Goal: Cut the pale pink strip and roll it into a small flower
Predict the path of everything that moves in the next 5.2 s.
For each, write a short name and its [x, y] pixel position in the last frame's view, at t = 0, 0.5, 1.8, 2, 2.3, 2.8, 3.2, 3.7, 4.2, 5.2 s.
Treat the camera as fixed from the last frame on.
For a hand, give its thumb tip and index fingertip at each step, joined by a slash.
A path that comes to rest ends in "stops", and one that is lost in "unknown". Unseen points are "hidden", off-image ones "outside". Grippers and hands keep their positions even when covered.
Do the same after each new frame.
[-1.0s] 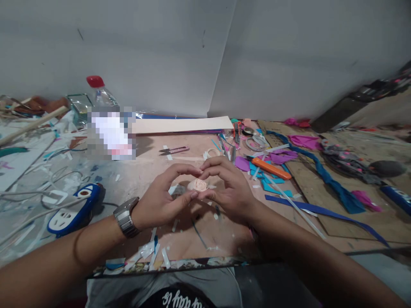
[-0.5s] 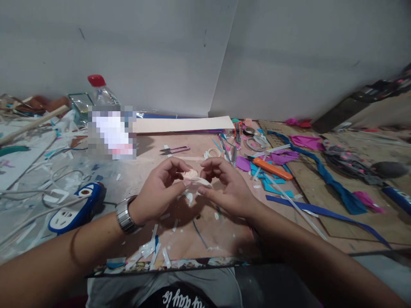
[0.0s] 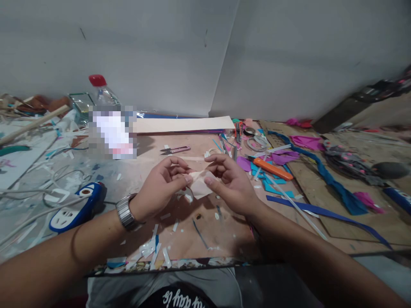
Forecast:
pale pink rolled strip flower: [198, 182] [194, 169] [197, 182] [199, 184] [197, 182] [195, 184] [193, 181] [196, 179] [196, 177] [192, 182]
left hand: [194, 176]/[187, 169] [188, 170]/[183, 165] [190, 191]/[200, 178] [189, 189]/[197, 175] [190, 188]/[196, 174] [189, 188]/[196, 174] [187, 188]/[201, 171] [189, 184]/[193, 160] [194, 183]/[197, 172] [197, 190]/[197, 178]
right hand: [204, 179]/[206, 162] [203, 179]/[208, 177] [197, 184]/[201, 184] [198, 187]/[201, 182] [197, 184]/[198, 184] [198, 180]/[200, 181] [197, 182]/[195, 174] [198, 183]/[192, 166] [196, 183]/[194, 168] [197, 184]/[197, 179]

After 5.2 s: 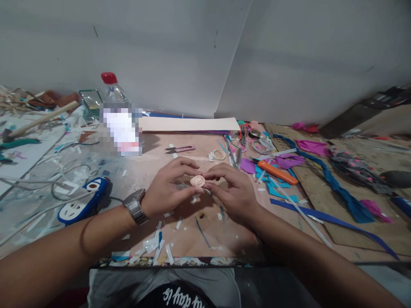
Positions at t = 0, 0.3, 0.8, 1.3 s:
right hand: [203, 183]/[203, 179] [205, 185]/[203, 182] [208, 188]/[196, 181] [200, 191]/[199, 166]

